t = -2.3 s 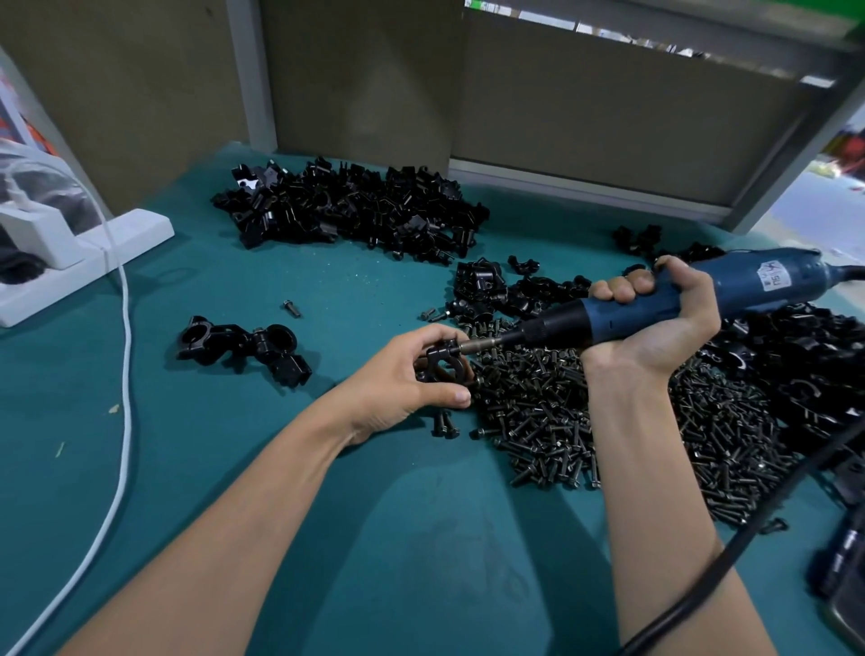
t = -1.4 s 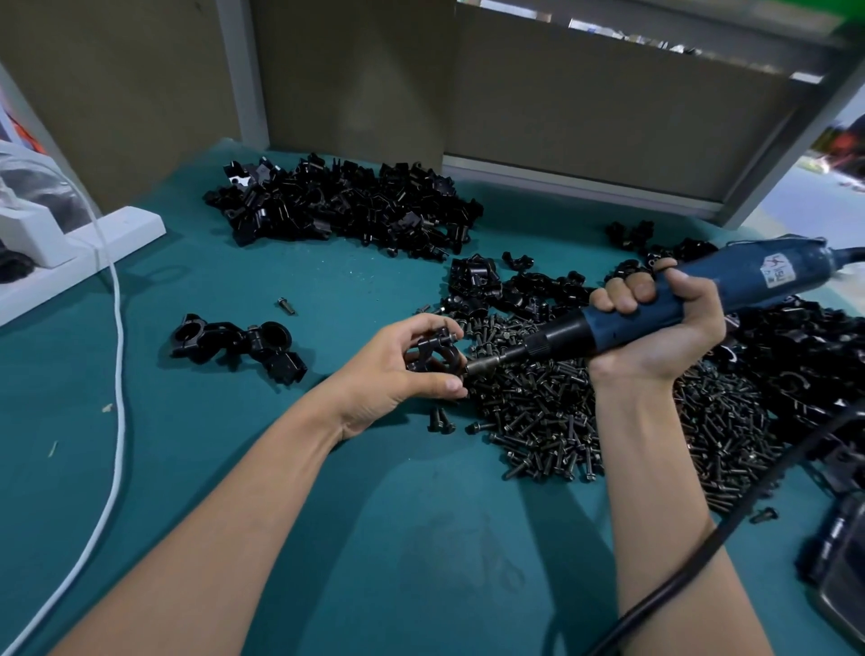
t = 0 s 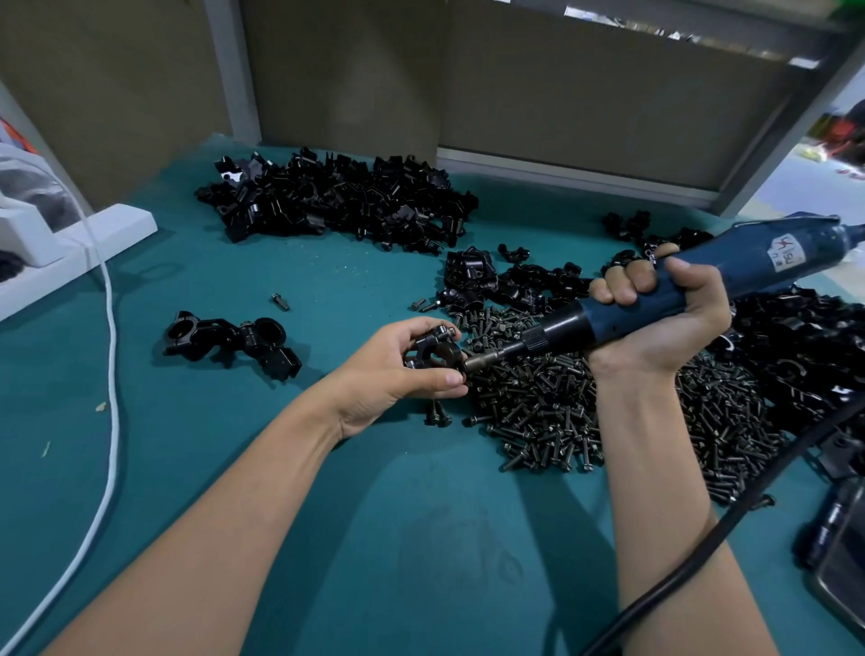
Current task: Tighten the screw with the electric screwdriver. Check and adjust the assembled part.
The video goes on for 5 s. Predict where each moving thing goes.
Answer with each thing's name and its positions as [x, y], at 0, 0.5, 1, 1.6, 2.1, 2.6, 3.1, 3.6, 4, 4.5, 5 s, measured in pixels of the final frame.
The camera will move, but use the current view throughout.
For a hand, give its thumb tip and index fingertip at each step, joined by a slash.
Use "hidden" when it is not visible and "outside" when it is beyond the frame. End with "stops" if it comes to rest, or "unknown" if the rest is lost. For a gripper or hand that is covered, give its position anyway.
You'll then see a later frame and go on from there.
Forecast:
blue electric screwdriver: [700, 281] [705, 277] [606, 365] [478, 528] stops
black plastic clamp base: [426, 352] [427, 355] [407, 322] [397, 323] [420, 333] [423, 336] [413, 361] [416, 353] [414, 348] [414, 351] [416, 355]
black plastic clamp cap: [451, 352] [453, 355] [430, 324] [418, 323] [443, 321] [447, 317] [458, 321] [447, 327] [445, 330] [443, 333] [443, 337]
left hand: [459, 385]/[464, 340] [463, 386]/[467, 344] [436, 320]/[437, 306] [412, 295]/[417, 311] [431, 314]/[437, 324] [433, 312]/[444, 322] [430, 325]/[446, 316] [439, 301]/[450, 309] [442, 307]/[443, 306] [442, 310]/[444, 316] [446, 316]/[447, 322]
right hand: [658, 268]/[657, 258] [664, 262]/[655, 236] [519, 469]/[547, 397] [448, 399]/[459, 350] [434, 335]/[429, 318] [440, 332]/[445, 322] [466, 316]/[464, 342] [435, 347]/[443, 318] [453, 327]/[458, 333] [452, 334]/[455, 306] [457, 333]/[458, 303]

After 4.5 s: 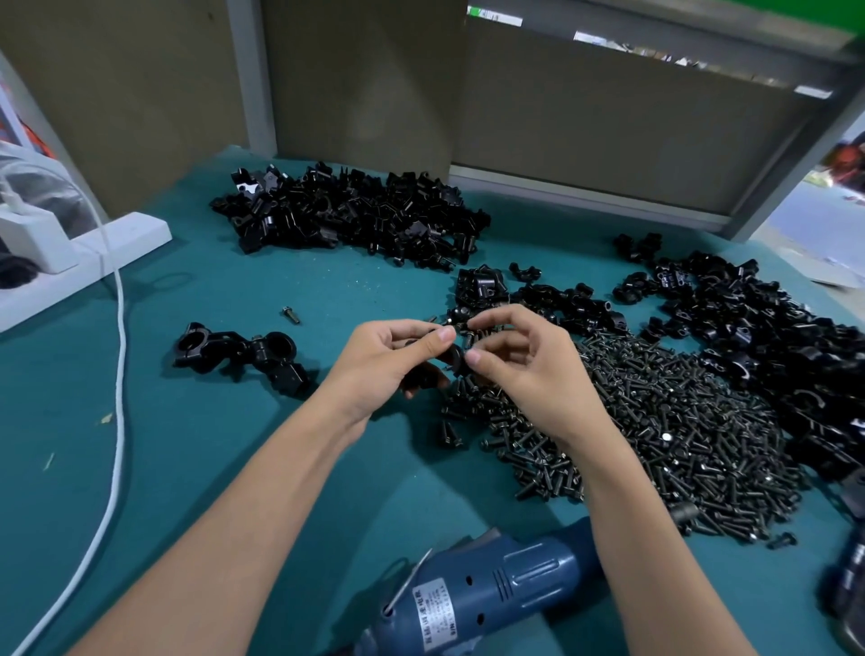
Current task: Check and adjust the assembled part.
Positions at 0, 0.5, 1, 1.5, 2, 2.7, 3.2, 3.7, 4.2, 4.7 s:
left hand: [458, 330]/[458, 336] [461, 337]/[461, 342] [463, 341]/[463, 346] [466, 345]/[465, 352] [462, 333]/[464, 355] [458, 332]/[461, 360] [461, 332]/[463, 356] [463, 334]/[462, 357] [462, 335]/[461, 360] [460, 318]/[460, 382]
right hand: [465, 354]/[469, 326] [470, 354]/[473, 323] [473, 357]/[464, 331] [463, 365]/[463, 350] [480, 369]/[465, 338] [464, 367]/[472, 326] [471, 368]/[471, 336] [472, 369]/[466, 345] [474, 372]/[465, 351] [469, 347]/[472, 346]

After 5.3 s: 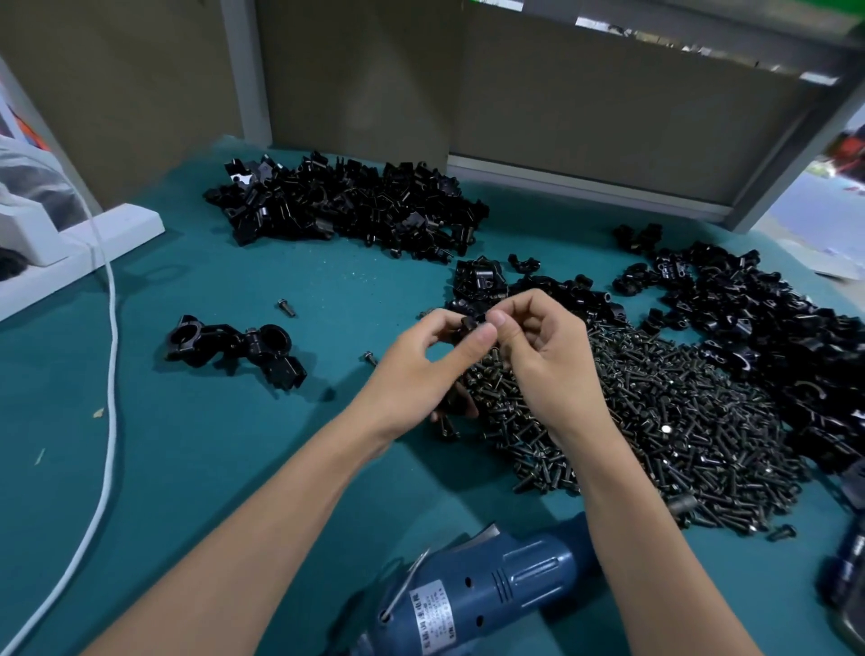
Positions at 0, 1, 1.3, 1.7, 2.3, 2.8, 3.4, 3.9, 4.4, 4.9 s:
black plastic clamp cap: [472, 330] [472, 343] [475, 347] [472, 350] [472, 361] stops
left hand: [492, 320]/[486, 332] [482, 328]/[480, 355] [483, 336]/[472, 357] [480, 328]/[479, 352] [482, 330]/[488, 364] [476, 329]/[471, 360] [477, 331]/[473, 357] [478, 336]/[472, 359] [479, 327]/[477, 360] [479, 328]/[477, 360]
right hand: [487, 312]/[487, 318] [478, 316]/[477, 331] [485, 318]/[488, 342] [478, 342]/[487, 316] [478, 326]/[480, 335] [487, 314]/[479, 346] [483, 325]/[482, 337] [487, 311]/[486, 350] [490, 306]/[478, 343] [487, 313]/[485, 332]

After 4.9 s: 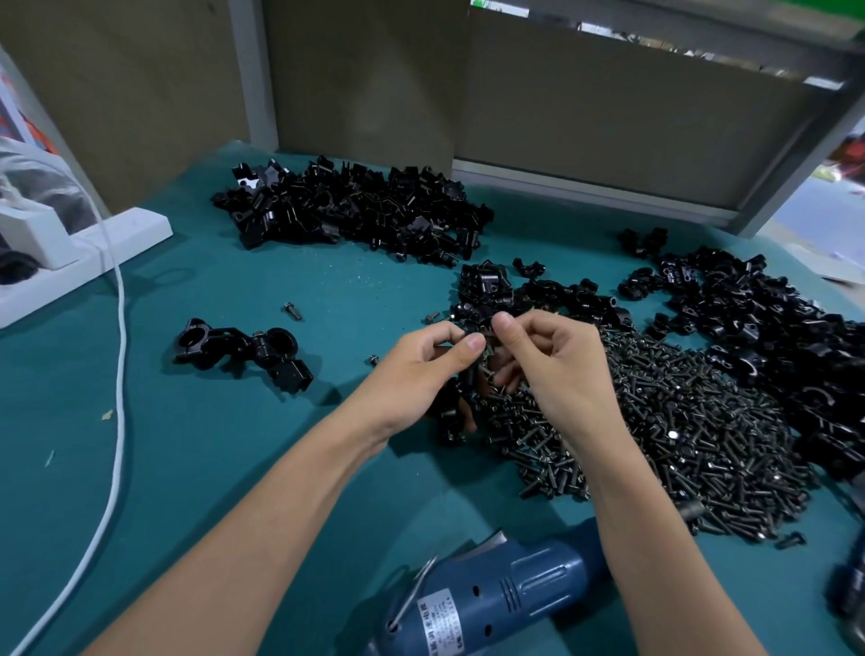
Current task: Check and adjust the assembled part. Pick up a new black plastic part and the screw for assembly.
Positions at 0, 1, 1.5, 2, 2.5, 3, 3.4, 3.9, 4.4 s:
black plastic clamp base: [454, 392] [445, 389] [407, 334] [377, 330] [328, 303] [286, 280] [256, 264] stops
black plastic clamp cap: [473, 365] [486, 342] [494, 334] [498, 342] [500, 357] [499, 362] stops
left hand: [486, 333]/[483, 365] [479, 330]/[488, 344] [379, 250]/[413, 303] [356, 274]/[387, 296] [400, 255]/[407, 236] [363, 278]/[379, 273] [349, 235]/[371, 222] [437, 266]/[442, 261] [407, 231]/[423, 222]
right hand: [493, 318]/[491, 337] [467, 357]/[469, 318] [471, 343]/[481, 326] [482, 335]/[486, 356] [460, 347]/[478, 361] [464, 352]/[481, 364] [461, 349]/[476, 362] [462, 354]/[480, 360] [464, 358]/[472, 354]

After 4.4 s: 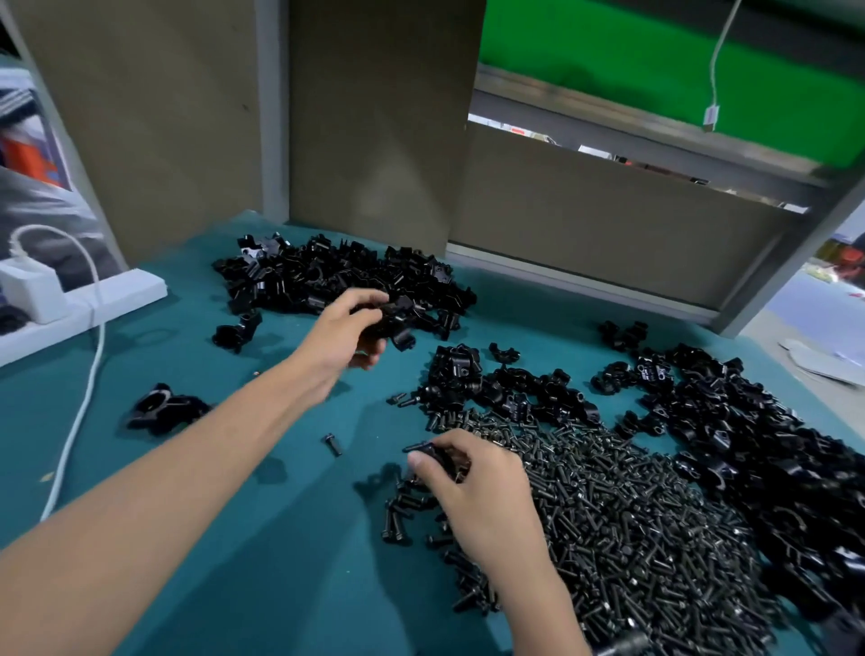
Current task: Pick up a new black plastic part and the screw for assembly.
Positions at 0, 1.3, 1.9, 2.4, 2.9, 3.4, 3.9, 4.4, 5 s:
black plastic clamp cap: [438, 457] [434, 440] [421, 423] [363, 388] [366, 391] [363, 392] [374, 404] [399, 423] [397, 417]
black plastic clamp base: [387, 321] [404, 462] [397, 454] [343, 404] [344, 406] [342, 409] [351, 422] [378, 434] [373, 435]
left hand: [376, 315]/[392, 308] [411, 447]/[430, 429] [405, 435]/[418, 422] [340, 388]/[355, 382] [344, 387]/[353, 389] [346, 385]/[352, 390] [356, 394]/[366, 397] [388, 419]/[389, 413] [381, 409]/[387, 405]
right hand: [407, 450]/[421, 444] [427, 438]/[418, 414] [416, 442]/[428, 394] [449, 390]/[428, 378] [410, 378]/[406, 376] [424, 446]/[405, 439] [407, 473]/[391, 473] [423, 393]/[402, 401] [432, 387]/[425, 398]

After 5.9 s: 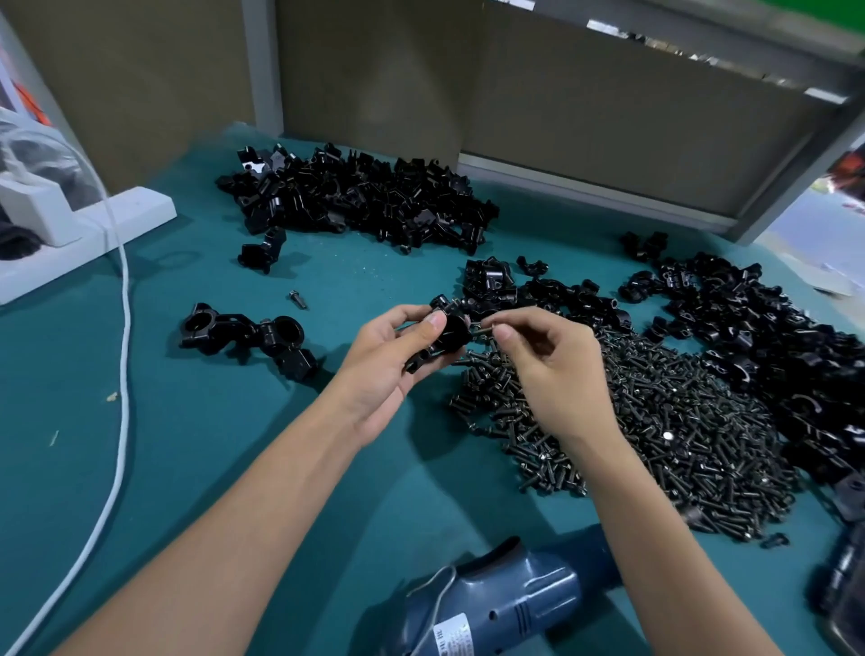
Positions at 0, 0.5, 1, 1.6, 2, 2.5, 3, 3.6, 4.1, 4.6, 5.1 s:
black plastic clamp cap: [456, 326] [462, 333] [466, 341] [444, 313] [453, 321] [459, 331] [461, 339] [446, 328] [448, 330] [473, 357] [461, 355]
black plastic clamp base: [432, 345] [437, 350] [439, 357] [418, 331] [424, 341] [430, 349] [435, 353] [424, 345] [425, 348] [450, 363] [441, 358]
dark metal screw: hidden hidden hidden [450, 435] [450, 435] [450, 435] [450, 435] [450, 435] [452, 435] [495, 348] [507, 347]
left hand: [441, 318]/[445, 315] [447, 324]/[455, 322] [450, 331]/[464, 330] [421, 299]/[434, 297] [429, 308]/[447, 313] [436, 317]/[455, 325] [446, 328]/[460, 330] [433, 318]/[443, 322] [434, 318]/[443, 320] [464, 349]/[466, 344] [453, 339]/[456, 341]
right hand: [500, 327]/[483, 322] [497, 325]/[479, 324] [502, 334]/[481, 334] [454, 438]/[447, 412] [464, 426]/[468, 413] [504, 338]/[494, 327] [496, 345]/[483, 345] [478, 405]/[467, 406] [447, 447]/[438, 424] [505, 334]/[492, 348] [506, 343]/[502, 346]

